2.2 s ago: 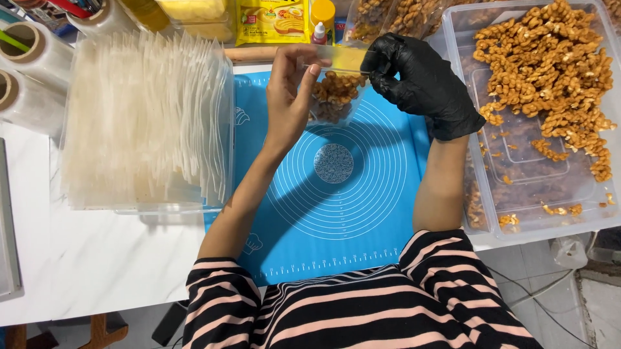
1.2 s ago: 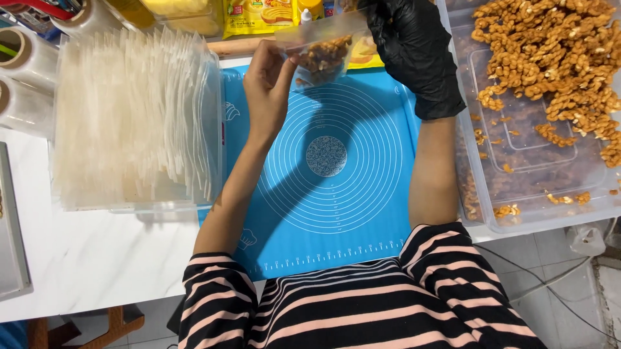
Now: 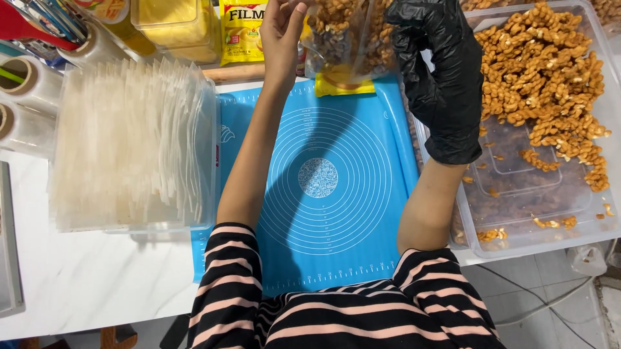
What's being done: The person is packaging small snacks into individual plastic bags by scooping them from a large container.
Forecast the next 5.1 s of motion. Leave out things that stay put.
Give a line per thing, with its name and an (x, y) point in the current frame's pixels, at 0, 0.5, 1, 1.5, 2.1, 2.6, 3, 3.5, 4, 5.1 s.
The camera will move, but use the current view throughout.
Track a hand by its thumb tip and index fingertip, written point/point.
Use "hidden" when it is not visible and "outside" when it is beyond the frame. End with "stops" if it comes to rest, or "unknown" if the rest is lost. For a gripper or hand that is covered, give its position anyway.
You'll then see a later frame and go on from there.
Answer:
clear bag filled with snacks: (332, 29) (335, 35) (322, 40) stops
clear zip plastic bag: hidden hidden hidden hidden (273, 100) (292, 133) (298, 143) (296, 144) (296, 145) (290, 128)
left hand: (302, 7)/outside (314, 20)/outside (289, 29)/(268, 5) (199, 110)/(173, 84) (255, 91)/(254, 68) (299, 100)/(302, 74) (291, 96)/(293, 71) (287, 93)/(283, 63) (286, 92)/(281, 63) (281, 85)/(279, 65)
right hand: (406, 37)/(403, 10) (406, 37)/(399, 13) (403, 35)/(396, 13) (386, 37)/(375, 22) (358, 61)/(344, 43) (341, 110)/(332, 103) (338, 102)/(338, 87) (336, 91)/(336, 78) (334, 86)/(334, 83) (332, 103)/(332, 102)

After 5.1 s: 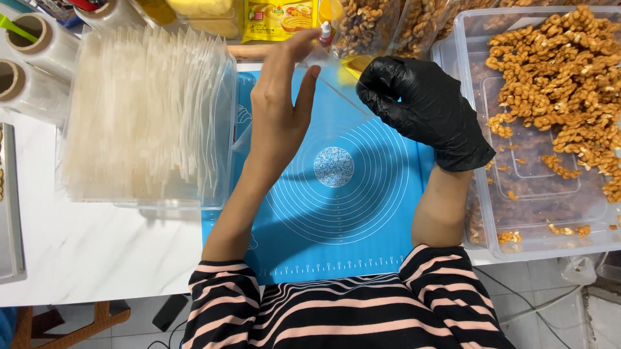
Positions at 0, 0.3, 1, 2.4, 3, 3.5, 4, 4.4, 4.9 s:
clear zip plastic bag: (320, 111) (319, 68) (359, 80) (335, 67) (304, 59) (299, 76) (286, 78) (295, 94) (332, 81)
left hand: (318, 65)/(320, 43) (350, 85)/(332, 85) (347, 90)/(362, 78) (338, 101)/(330, 109) (338, 101)/(334, 110) (334, 103)/(331, 106) (332, 90)/(321, 102) (332, 108)/(320, 123) (370, 132)/(350, 41)
right hand: (364, 90)/(364, 88) (356, 87)/(361, 83) (358, 89)/(366, 83) (356, 95)/(347, 66) (353, 92)/(353, 75) (357, 92)/(349, 76) (345, 96)/(337, 65) (363, 87)/(351, 85) (377, 76)/(369, 72)

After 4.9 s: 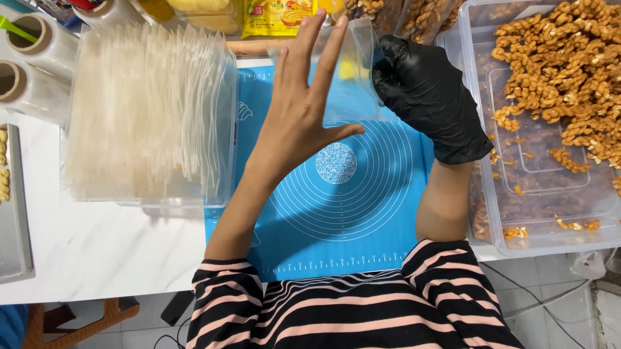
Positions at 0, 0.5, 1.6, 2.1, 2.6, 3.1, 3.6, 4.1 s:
clear zip plastic bag: (330, 76) (313, 71) (275, 97) (290, 104) (322, 129) (383, 144) (380, 120) (404, 120)
left hand: (370, 127)/(346, 34) (368, 109)/(325, 19) (350, 134)/(336, 44) (360, 130)/(354, 62) (386, 174)/(399, 113) (397, 203)/(435, 134) (397, 183)/(424, 96) (361, 142)/(377, 76)
right hand: (376, 69)/(368, 65) (358, 58)/(368, 29) (349, 114)/(324, 100) (353, 114)/(336, 100) (386, 165)/(376, 144) (410, 197)/(396, 167) (407, 158)/(386, 133) (423, 143)/(403, 131)

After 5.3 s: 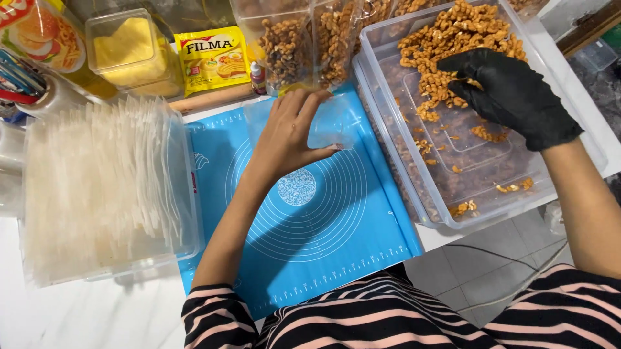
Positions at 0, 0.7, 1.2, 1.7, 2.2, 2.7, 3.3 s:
long twisted snack piece: hidden (470, 40) (343, 120) hidden hidden hidden hidden
short twisted snack piece: (427, 112) (427, 112) (427, 112) (427, 112) (427, 112) (428, 113) (353, 107)
left hand: (345, 146)/(329, 98) (350, 153)/(334, 97) (353, 149)/(332, 87) (349, 143)/(322, 86) stops
right hand: (447, 89)/(433, 66) (465, 49)/(468, 36) (364, 118)/(354, 107) (445, 84)/(436, 70) (431, 119)/(421, 99) (438, 116)/(435, 103) (367, 103)/(374, 92)

